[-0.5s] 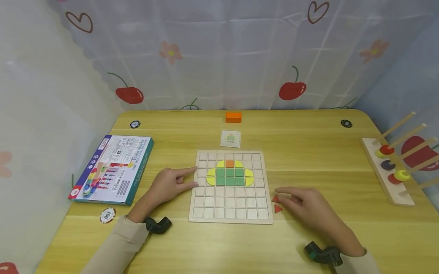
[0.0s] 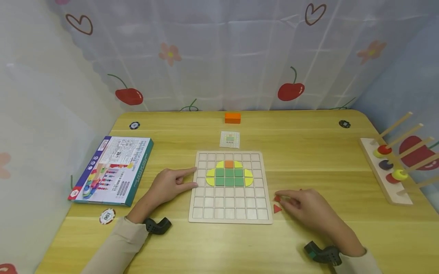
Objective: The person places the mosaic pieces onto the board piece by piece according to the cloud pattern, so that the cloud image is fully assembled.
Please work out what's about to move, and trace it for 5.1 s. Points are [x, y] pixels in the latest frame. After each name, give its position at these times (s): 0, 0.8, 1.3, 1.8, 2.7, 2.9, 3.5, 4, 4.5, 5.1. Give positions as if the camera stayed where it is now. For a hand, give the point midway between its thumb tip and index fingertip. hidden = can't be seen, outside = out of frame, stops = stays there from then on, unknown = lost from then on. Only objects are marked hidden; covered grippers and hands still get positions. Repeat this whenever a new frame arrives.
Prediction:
red triangle mosaic piece: [277, 199] [255, 196] [222, 193] stops
red triangle mosaic piece: [277, 209] [277, 209] [277, 209] [277, 209] [277, 209] [277, 209] [274, 209] [275, 205] [263, 199] [231, 190]
right hand: [278, 200] [257, 197] [226, 194] [223, 193] [276, 199] [278, 208] [273, 210] [275, 207] [263, 202] [231, 193]

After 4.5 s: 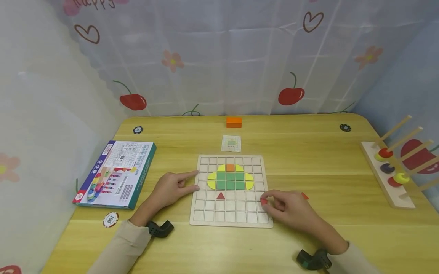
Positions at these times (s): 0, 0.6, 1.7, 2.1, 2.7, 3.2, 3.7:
red triangle mosaic piece: [264, 202] [232, 193] [230, 197] stops
red triangle mosaic piece: [305, 196] [305, 196] [305, 196] [304, 196] [304, 196] [297, 194] [255, 197]
right hand: [264, 205] [232, 196] [249, 192] [290, 189] [303, 196] [297, 195] [259, 198]

